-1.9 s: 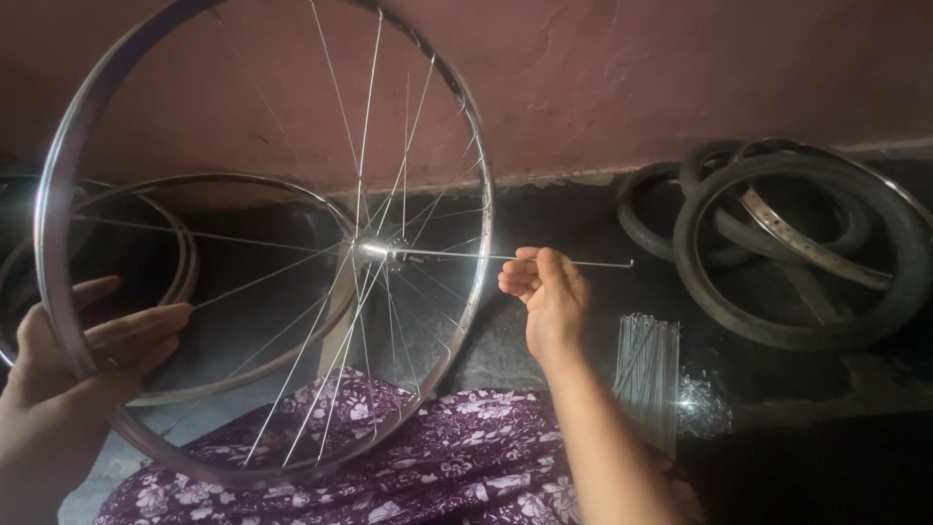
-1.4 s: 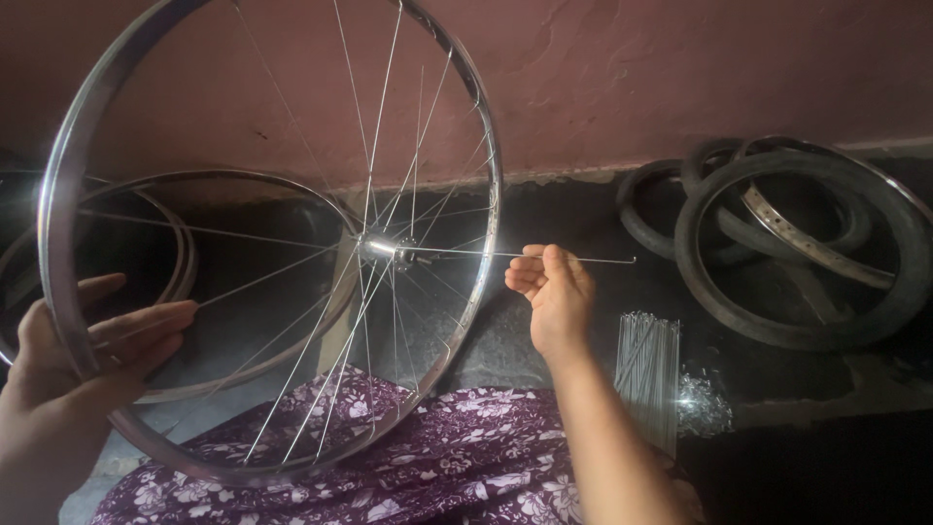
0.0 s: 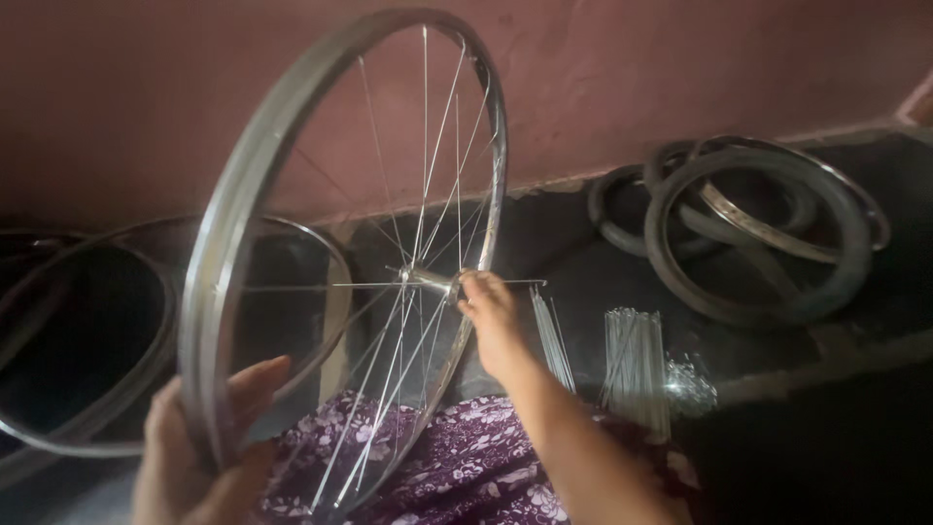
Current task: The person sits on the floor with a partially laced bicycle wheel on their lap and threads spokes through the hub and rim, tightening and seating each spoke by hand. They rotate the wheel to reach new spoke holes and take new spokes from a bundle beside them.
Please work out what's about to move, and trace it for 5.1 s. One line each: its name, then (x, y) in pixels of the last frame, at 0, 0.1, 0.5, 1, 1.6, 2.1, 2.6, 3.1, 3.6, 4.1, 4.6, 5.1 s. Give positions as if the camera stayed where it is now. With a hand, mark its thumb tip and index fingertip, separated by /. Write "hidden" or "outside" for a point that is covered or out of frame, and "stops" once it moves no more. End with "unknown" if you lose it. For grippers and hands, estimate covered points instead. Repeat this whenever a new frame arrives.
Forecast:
partly laced bicycle wheel: (427, 280) (422, 280) (419, 284) (412, 280) (402, 281) (394, 292) (401, 304) (400, 299) (428, 303) (463, 292) (456, 297) (441, 329)
thin steel spoke: (440, 284) (430, 282) (419, 293) (314, 286) (238, 299) (235, 305) (275, 337) hidden hidden hidden hidden hidden
left hand: (263, 447)/(224, 353) (273, 449)/(230, 358) (318, 302)/(340, 295) (247, 293)/(256, 287) (184, 292)/(161, 288) (244, 319)/(188, 308) (190, 346)/(256, 323) outside/(238, 495) (247, 449)/(252, 400) (290, 364)/(296, 315) (318, 388)/(333, 334) (498, 444)/(485, 394)
right hand: (475, 278)/(470, 275) (453, 285)/(456, 276) (446, 298)/(454, 287) (445, 299)/(453, 275) (427, 310)/(433, 276) (429, 311)/(437, 277) (435, 323)/(443, 289) (431, 316)/(441, 281) (630, 367)/(623, 348) (702, 426)/(707, 420) (727, 407)/(726, 406) outside

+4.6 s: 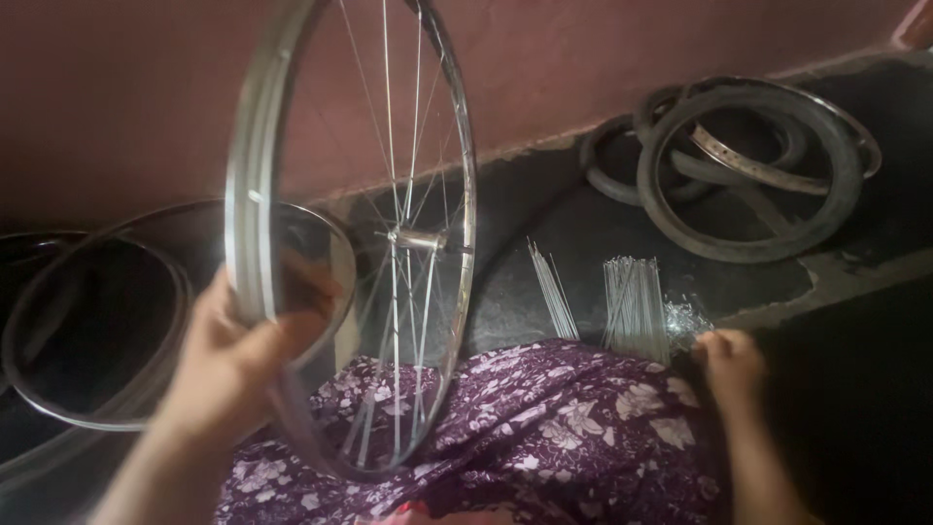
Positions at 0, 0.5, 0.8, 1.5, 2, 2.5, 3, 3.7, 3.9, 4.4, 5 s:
partly laced bicycle wheel: (417, 239) (406, 267) (410, 264) (374, 281) (368, 284) (354, 294) (355, 289) (351, 286) (356, 286) (358, 283) (378, 272)
small metal spoke nipple: hidden hidden outside (463, 519) (454, 355) hidden hidden hidden hidden hidden hidden
left hand: (306, 325)/(314, 280) (461, 355)/(448, 316) (410, 373)/(444, 332) (422, 327)/(436, 321) (420, 308)/(438, 302) (427, 306)/(445, 291) (432, 300)/(448, 287) (430, 324)/(448, 301) (443, 311)/(468, 302) (434, 319)/(464, 304) (424, 333)/(441, 307)
right hand: (704, 324)/(704, 324) outside outside/(427, 522) (468, 515)/(473, 506) (472, 358)/(474, 342) (409, 339)/(404, 330) (420, 331)/(400, 308) (433, 363)/(411, 345) (451, 372)/(422, 347) (451, 372)/(419, 344) (468, 440)/(515, 381)

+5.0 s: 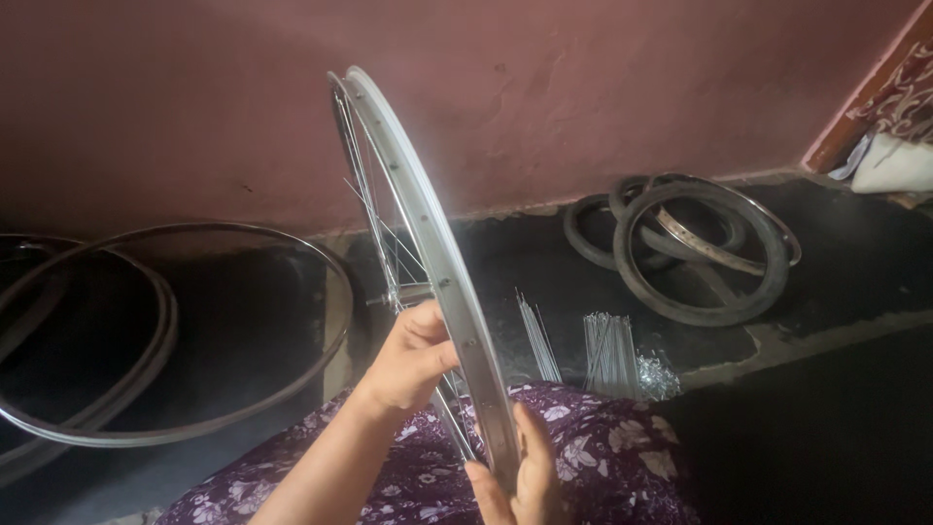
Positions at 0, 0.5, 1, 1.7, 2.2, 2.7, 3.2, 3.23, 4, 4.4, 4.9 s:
partly laced bicycle wheel: (415, 295) (413, 295) (400, 290) (403, 290) (403, 289) (410, 292) (408, 292) (408, 291) (382, 274) (391, 281) (417, 285)
left hand: (461, 346)/(474, 327) (458, 333)/(479, 324) (462, 336)/(473, 329) (461, 337)/(481, 330) (458, 336)/(481, 329) (459, 330)/(477, 335) (454, 344)/(473, 339) (454, 343)/(473, 339) (392, 333)/(314, 265) (328, 340)/(278, 266) (281, 422)/(266, 375)
right hand: (476, 466)/(525, 407) (481, 388)/(482, 341) (490, 368)/(477, 341) (472, 357)/(470, 337) (471, 361)/(467, 336) (482, 448)/(517, 408) (475, 464)/(514, 428) (475, 465)/(514, 428) (380, 469)/(370, 436) (385, 483)/(367, 478) (576, 344)/(574, 346)

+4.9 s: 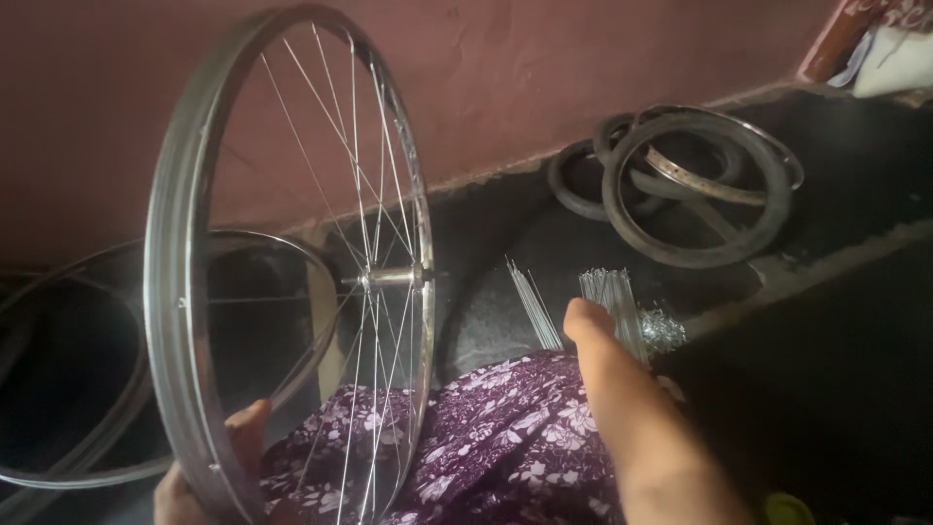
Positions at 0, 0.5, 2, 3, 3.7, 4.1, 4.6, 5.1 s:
partly laced bicycle wheel: (391, 277) (397, 270) (390, 252) (393, 251) (393, 250) (392, 251) (390, 250) (390, 267)
thin steel spoke: hidden hidden (504, 247) (475, 242) (503, 245) (498, 247) (460, 244) (394, 265)
left hand: (259, 453)/(236, 404) (216, 403)/(227, 383) (195, 397)/(166, 329) (191, 407)/(159, 333) (197, 403)/(162, 330) (201, 405)/(163, 334) (219, 414)/(180, 341) (216, 423)/(206, 343)
right hand: (577, 308)/(575, 310) (561, 330)/(565, 327) (560, 223)/(526, 242) (521, 236)/(511, 244) (557, 220)/(534, 241) (552, 223)/(527, 244) (499, 232)/(493, 234) (419, 266)/(425, 261)

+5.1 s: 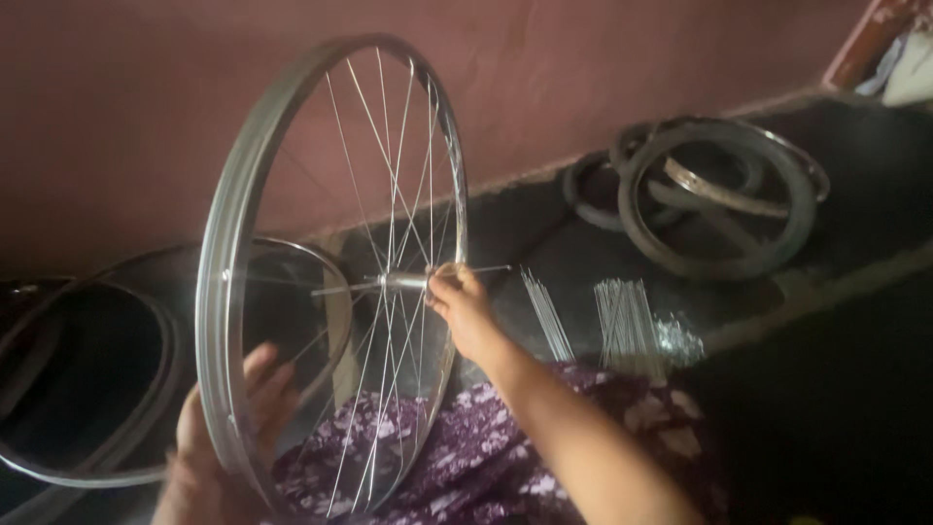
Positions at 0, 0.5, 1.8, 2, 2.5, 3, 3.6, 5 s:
partly laced bicycle wheel: (407, 281) (411, 283) (398, 288) (393, 290) (394, 295) (393, 292) (414, 290) (411, 297)
thin steel spoke: (411, 280) (409, 283) (267, 309) (278, 291) (285, 309) (288, 301) hidden (319, 312)
left hand: (249, 427)/(239, 352) (339, 286)/(350, 278) (270, 302)/(217, 316) (312, 281)/(229, 309) (288, 309)/(301, 299) (286, 296)/(306, 287) (274, 306)/(285, 281) (287, 308)/(309, 291)
right hand: (435, 281)/(440, 276) (438, 285)/(443, 279) (424, 296)/(426, 274) (427, 296)/(429, 274) (430, 299)/(430, 277) (415, 299)/(415, 279) (410, 300)/(411, 292) (405, 303)/(405, 290)

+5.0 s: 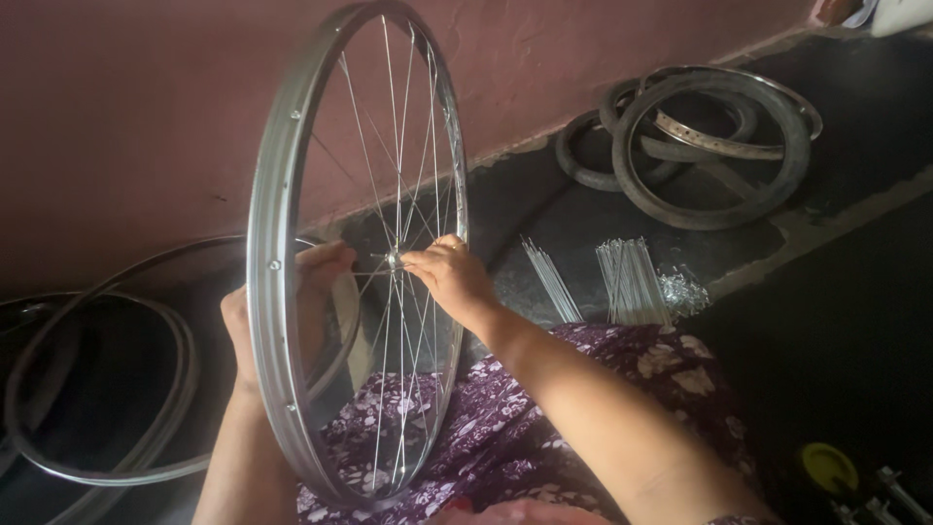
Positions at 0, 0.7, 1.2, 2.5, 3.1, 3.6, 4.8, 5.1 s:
thin steel spoke: (324, 277) (287, 303) (305, 312) (334, 328) (315, 337) (306, 316) (350, 349) hidden
left hand: (292, 275)/(311, 258) (372, 294)/(361, 273) (371, 297)/(360, 282) (298, 392)/(274, 374) (318, 373)/(298, 366) (286, 360)/(228, 329) (337, 391)/(330, 402) (353, 391)/(356, 389)
right hand: (407, 269)/(405, 257) (426, 270)/(400, 255) (440, 271)/(410, 248) (425, 269)/(410, 244) (377, 295)/(390, 270) (388, 286)/(400, 278) (386, 285)/(394, 277) (410, 286)/(403, 274)

